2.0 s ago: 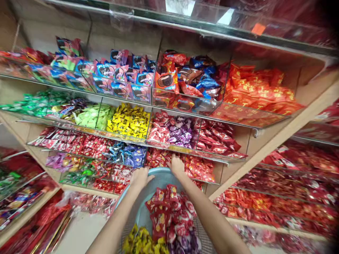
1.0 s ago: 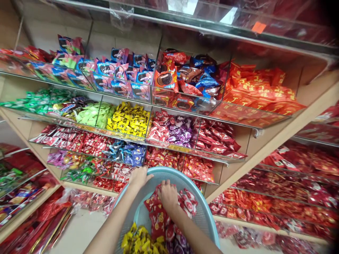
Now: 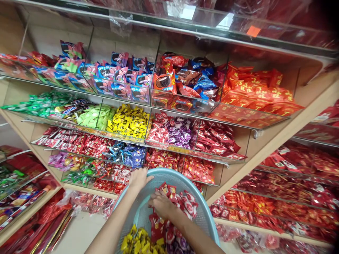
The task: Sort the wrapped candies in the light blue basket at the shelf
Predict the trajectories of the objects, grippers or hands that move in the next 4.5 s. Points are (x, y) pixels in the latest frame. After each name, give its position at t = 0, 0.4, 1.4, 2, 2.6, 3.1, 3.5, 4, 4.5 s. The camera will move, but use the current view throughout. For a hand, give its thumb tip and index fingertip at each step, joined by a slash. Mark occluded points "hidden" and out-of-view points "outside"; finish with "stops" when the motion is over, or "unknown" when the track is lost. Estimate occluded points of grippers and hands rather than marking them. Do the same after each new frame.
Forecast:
right hand: (154, 207)/(149, 210) (146, 223)/(148, 213) (171, 165)/(174, 157) (173, 169)/(176, 158) (163, 229)/(155, 214) (165, 230)/(161, 236) (163, 167)/(163, 162) (161, 164)/(161, 160) (167, 169)/(171, 169)

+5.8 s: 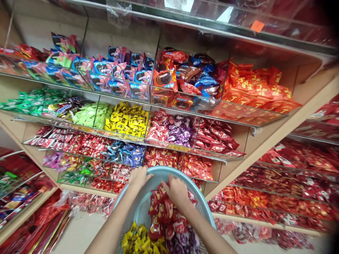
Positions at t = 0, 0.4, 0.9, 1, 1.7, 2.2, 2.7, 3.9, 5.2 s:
red wrapped candies: hidden hidden hidden (155, 152) (164, 165) (167, 184) (175, 187) (164, 181) hidden
right hand: (164, 180)/(169, 180) (154, 152)/(161, 153) (154, 154)/(158, 149) (154, 154)/(158, 148) (166, 164)/(166, 159) (173, 184)/(173, 182) (178, 185)/(176, 181) (163, 183)/(166, 178) unknown

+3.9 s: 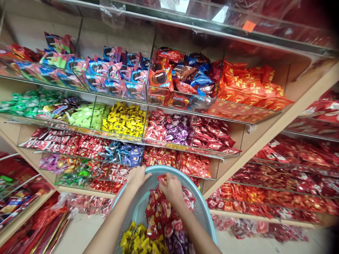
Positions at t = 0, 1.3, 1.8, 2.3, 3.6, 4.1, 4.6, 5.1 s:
red wrapped candies: hidden hidden hidden hidden hidden hidden (166, 158) (158, 184)

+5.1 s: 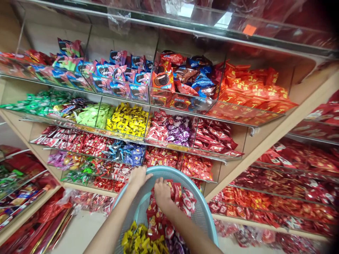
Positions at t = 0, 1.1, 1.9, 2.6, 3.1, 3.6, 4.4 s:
red wrapped candies: hidden hidden hidden hidden (152, 162) (162, 151) (162, 181)
right hand: (160, 187)/(157, 183) (165, 204)/(171, 185) (157, 164)/(166, 155) (150, 161)/(160, 154) (149, 162)/(156, 156) (156, 151)/(161, 150) (158, 187)/(163, 175)

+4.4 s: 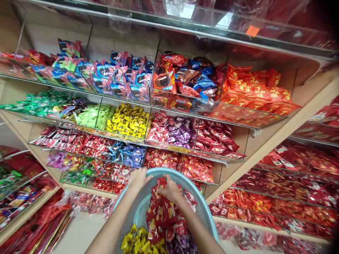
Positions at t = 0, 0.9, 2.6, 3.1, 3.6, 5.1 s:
light blue plastic basket: (163, 219) (162, 220) (160, 214) (158, 210) (159, 212) (161, 217)
red wrapped candies: (162, 183) (171, 182) hidden hidden hidden hidden
red wrapped candies: hidden hidden hidden hidden (157, 162) (176, 178)
right hand: (158, 189)/(163, 176) (167, 182)/(171, 173) (165, 162)/(167, 166) (158, 156)/(163, 154) (157, 160)/(162, 154) (174, 180)/(177, 169)

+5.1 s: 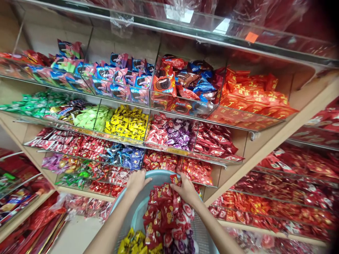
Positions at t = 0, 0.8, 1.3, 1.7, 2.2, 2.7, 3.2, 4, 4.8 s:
red wrapped candies: (175, 181) (174, 191) hidden hidden hidden hidden hidden hidden hidden
right hand: (173, 183)/(177, 172) (173, 193)/(178, 177) (153, 216)/(150, 207) (154, 194)/(155, 186) (146, 166)/(147, 156) (153, 156)/(155, 155) (167, 164)/(163, 155) unknown

